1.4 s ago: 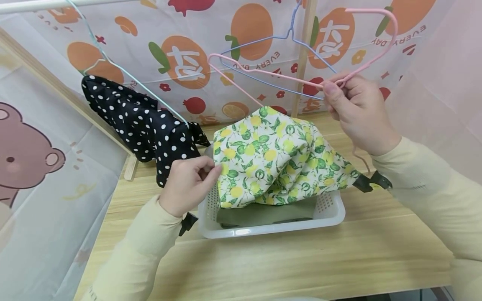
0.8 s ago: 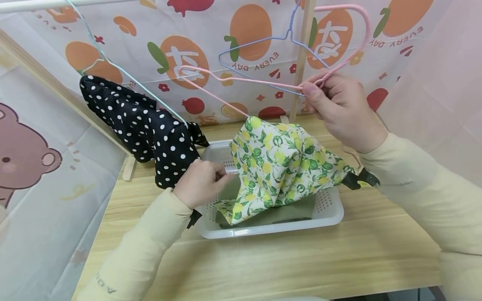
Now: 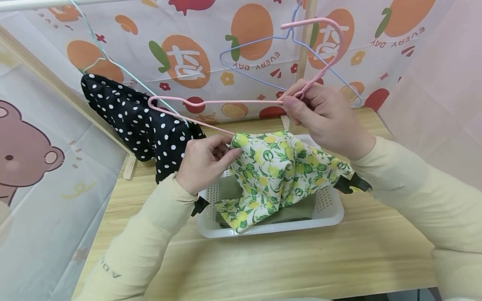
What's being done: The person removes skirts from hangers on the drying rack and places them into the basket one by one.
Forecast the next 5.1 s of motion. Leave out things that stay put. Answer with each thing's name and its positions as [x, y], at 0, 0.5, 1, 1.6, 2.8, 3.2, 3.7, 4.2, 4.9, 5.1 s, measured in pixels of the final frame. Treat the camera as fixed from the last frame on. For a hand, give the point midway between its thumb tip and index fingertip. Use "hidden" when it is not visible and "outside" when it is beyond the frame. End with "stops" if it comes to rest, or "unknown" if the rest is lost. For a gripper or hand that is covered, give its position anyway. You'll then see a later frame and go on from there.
lemon-print skirt: [279, 174] [276, 173] [272, 171] [271, 173] [271, 178] [270, 175] [270, 174] [272, 170] [269, 194] [268, 196]
pink hanger: [282, 107] [278, 107] [279, 109] [284, 116] [302, 124] [309, 122] [309, 121] [315, 113] [315, 114] [311, 118]
left hand: [226, 147] [219, 151] [215, 146] [208, 154] [200, 175] [199, 178] [204, 183] [203, 187] [204, 185] [202, 177]
right hand: [271, 104] [269, 105] [271, 106] [275, 114] [291, 122] [298, 119] [300, 118] [309, 114] [309, 114] [304, 118]

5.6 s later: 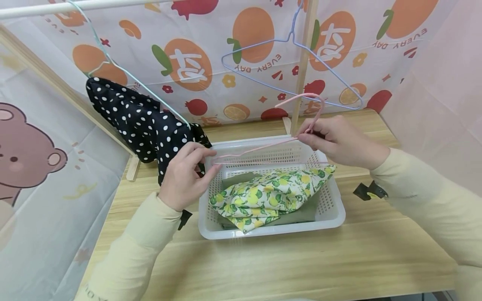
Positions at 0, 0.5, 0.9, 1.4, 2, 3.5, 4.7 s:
pink hanger: [295, 142] [289, 152] [287, 155] [285, 154] [288, 152] [269, 140] [289, 125]
left hand: [205, 161] [221, 168] [225, 176] [226, 174] [219, 171] [202, 164] [190, 175]
right hand: [289, 140] [281, 152] [278, 155] [275, 155] [280, 154] [321, 153] [345, 146]

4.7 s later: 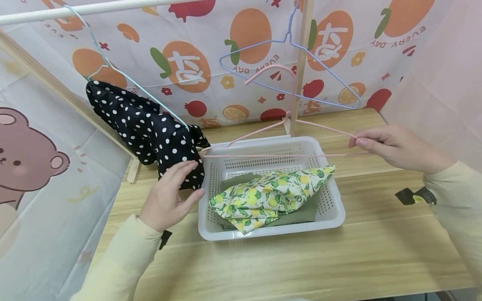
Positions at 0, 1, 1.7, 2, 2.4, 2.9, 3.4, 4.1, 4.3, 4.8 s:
pink hanger: [287, 125] [286, 82] [269, 60] [266, 53] [267, 50] [263, 53] [264, 55] [255, 57] stops
left hand: [188, 177] [195, 212] unknown
right hand: [343, 145] [332, 120] [316, 98] [310, 89] [305, 86] [301, 91] [300, 93] [299, 82] [289, 84] [244, 90]

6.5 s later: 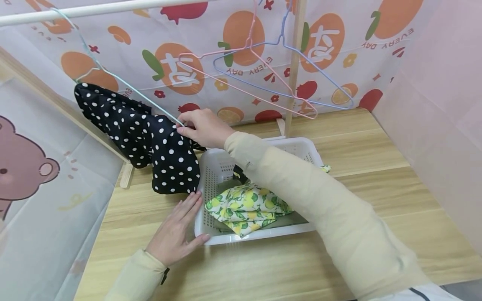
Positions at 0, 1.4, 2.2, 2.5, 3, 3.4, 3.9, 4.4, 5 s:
black polka-dot skirt: [143, 134] [171, 128] [191, 125] [202, 124] [217, 123] stops
mint-green hanger: [110, 80] [131, 71] [161, 67] [176, 66] [197, 66] stops
right hand: [164, 129] [202, 95] [232, 91] [244, 92] [263, 97] [266, 97] [243, 86] [217, 70] [189, 56]

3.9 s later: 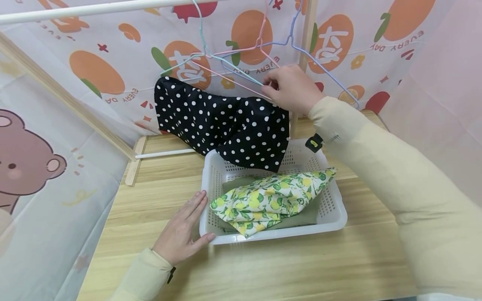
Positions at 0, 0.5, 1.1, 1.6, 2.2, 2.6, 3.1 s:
right hand: [251, 86] [225, 69] [197, 56] [190, 53] [191, 56] [191, 50] unknown

